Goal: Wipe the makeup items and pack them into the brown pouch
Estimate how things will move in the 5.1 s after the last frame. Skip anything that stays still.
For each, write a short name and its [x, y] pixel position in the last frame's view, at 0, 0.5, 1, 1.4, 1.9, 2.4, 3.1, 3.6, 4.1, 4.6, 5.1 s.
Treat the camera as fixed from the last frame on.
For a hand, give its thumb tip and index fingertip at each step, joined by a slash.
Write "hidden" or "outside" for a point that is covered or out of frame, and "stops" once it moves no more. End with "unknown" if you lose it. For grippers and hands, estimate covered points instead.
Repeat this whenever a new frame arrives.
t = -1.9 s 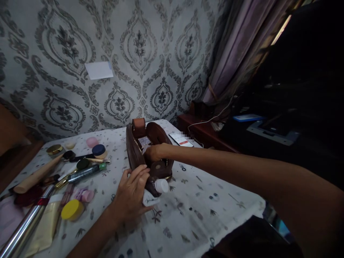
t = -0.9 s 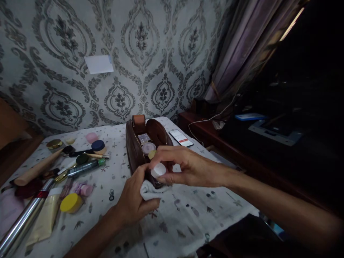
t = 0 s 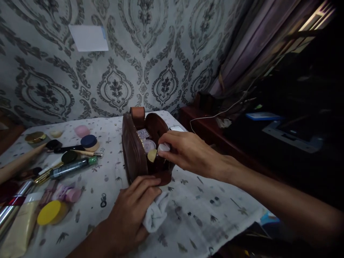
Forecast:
dark red bottle with white cap: [160, 157] [155, 156] [152, 162] [152, 163] [150, 160] [149, 158] [148, 153] [145, 148] [146, 146] [147, 149] [153, 165]
white wiping cloth: [156, 213] [156, 214] [154, 212] [153, 211] [153, 209] [150, 210] [148, 206] stops
left hand: [151, 210]/[163, 195] [151, 210]/[163, 196] [151, 210]/[162, 195] [153, 208]/[162, 194] [153, 206]/[161, 193] [150, 204]/[156, 191] [147, 200]/[154, 191] [147, 199]/[154, 191] [146, 200]/[155, 191] [148, 204]/[156, 194] [149, 202]/[156, 194]
right hand: [159, 151]/[161, 148] [150, 153]/[152, 149] [153, 164]/[150, 163] [154, 164]/[151, 164] [152, 163]/[150, 159] [154, 160]/[149, 157] [152, 151]/[145, 149] [150, 147]/[143, 145] [150, 148]/[143, 144] [150, 148]/[143, 146] [155, 168]/[150, 166]

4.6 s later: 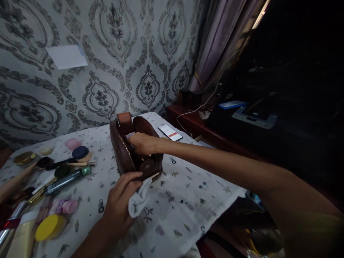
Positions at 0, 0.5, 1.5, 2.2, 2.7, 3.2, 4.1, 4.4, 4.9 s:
dark red bottle with white cap: [134, 150] [139, 163] [143, 152] [124, 128] hidden hidden [121, 132] [121, 132] hidden
white wiping cloth: [139, 199] [137, 199] [142, 203] [142, 202] [142, 201] [143, 200] [142, 200] [124, 201] [109, 245]
left hand: [138, 198]/[144, 187] [138, 195]/[143, 187] [139, 199]/[145, 185] [141, 196]/[146, 187] [145, 199]/[145, 185] [143, 197]/[146, 185] [140, 197]/[145, 186] [131, 198]/[133, 183] [92, 232]/[110, 222]
right hand: [138, 149]/[131, 148] [142, 165]/[138, 164] [149, 147]/[150, 147] [124, 126]/[121, 126] unknown

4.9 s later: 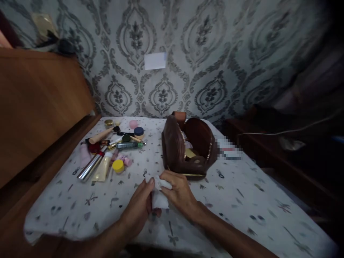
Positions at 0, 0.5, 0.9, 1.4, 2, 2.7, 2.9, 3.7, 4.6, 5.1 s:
white wiping cloth: [160, 195] [131, 173] [126, 144] [129, 145] [138, 164] [132, 151] [131, 155] [124, 156] [143, 164] [137, 160]
green bottle with green cap: [130, 145] [130, 145] [134, 145] [135, 143] [149, 166] [146, 163] [144, 161] [137, 158] [142, 152] [139, 152]
left hand: [157, 178]/[160, 183] [130, 165]/[130, 166] [125, 147]/[129, 144] [130, 149]/[131, 142] [139, 170]/[148, 160] [138, 143]/[137, 147] [134, 140]/[136, 147] [118, 142]/[129, 145] [149, 155]/[145, 153] [140, 148]/[142, 152]
right hand: [160, 184]/[161, 190] [137, 179]/[135, 173] [141, 167]/[141, 166] [149, 162]/[146, 158] [152, 158]/[149, 165] [154, 159]/[149, 163] [155, 156]/[151, 165] [147, 163]/[147, 168] [151, 160]/[146, 171] [145, 169]/[147, 166]

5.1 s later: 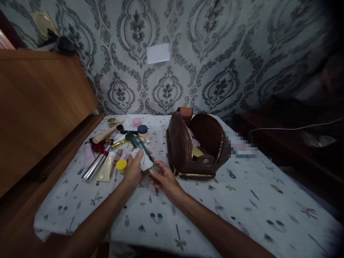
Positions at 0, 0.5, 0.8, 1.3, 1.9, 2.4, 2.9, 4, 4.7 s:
white wiping cloth: [142, 160] [139, 157] [137, 155] [140, 157] [139, 157] [134, 154] [138, 156] hidden [153, 167]
green bottle with green cap: [143, 151] [140, 152] [141, 157] [143, 152] [143, 156] [142, 155] [144, 157] [183, 153] [204, 126]
left hand: [144, 148]/[146, 151] [133, 142]/[143, 147] [132, 141]/[137, 144] [142, 147]/[135, 138] [137, 147]/[135, 141] [129, 142]/[134, 143] [136, 145]/[135, 141] unknown
right hand: [150, 169]/[152, 166] [150, 168]/[152, 171] [149, 169]/[151, 171] [152, 165]/[154, 168] [146, 175]/[149, 168] [148, 173]/[150, 169] [151, 169]/[148, 172] [189, 153]/[182, 146] [195, 119]/[192, 116]

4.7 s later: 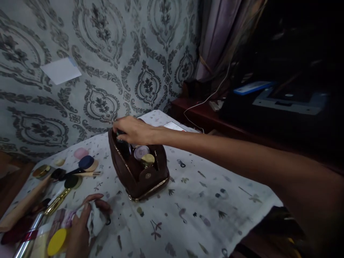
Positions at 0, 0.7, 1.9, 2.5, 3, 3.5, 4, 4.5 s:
white wiping cloth: [96, 219] [96, 219] [94, 222] [88, 213] [109, 207] [96, 207] [82, 207] [72, 218]
frosted jar with gold lid: [41, 172] [41, 172] [41, 172] [41, 172] [41, 174] [43, 172] [55, 175] [97, 191]
left hand: [93, 199]/[99, 196] [94, 199]/[101, 198] [90, 204]/[103, 202] [86, 202]/[99, 198] [111, 206]/[117, 200] unknown

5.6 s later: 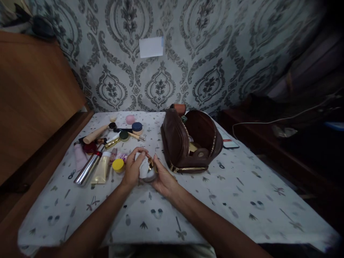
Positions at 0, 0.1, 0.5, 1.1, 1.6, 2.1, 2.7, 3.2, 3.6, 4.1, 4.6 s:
white wiping cloth: [144, 166] [145, 168] [142, 167] [147, 155] [143, 154] [156, 158] [146, 154] [148, 156] [152, 156] [147, 153] [143, 154]
frosted jar with gold lid: [150, 171] [150, 172] [146, 177] [156, 164] [153, 162] [159, 162] [156, 159] [157, 158] [157, 156] [157, 157] [155, 159]
left hand: [147, 152]/[147, 152] [148, 153]/[148, 154] [146, 152]/[146, 153] [147, 152]/[150, 147] [144, 149]/[147, 148] [153, 159]/[157, 149] [147, 152]/[149, 144] [149, 153]/[150, 145] [152, 159]/[152, 146] [148, 154]/[147, 147] [146, 151]/[146, 148]
right hand: [152, 153]/[144, 155] [152, 153]/[144, 156] [151, 157]/[145, 156] [160, 151]/[150, 153] [156, 157]/[151, 155] [161, 153]/[155, 151] [162, 148]/[155, 150] [161, 150]/[157, 151] [162, 149]/[158, 147] [161, 149]/[156, 149] [160, 151]/[157, 151]

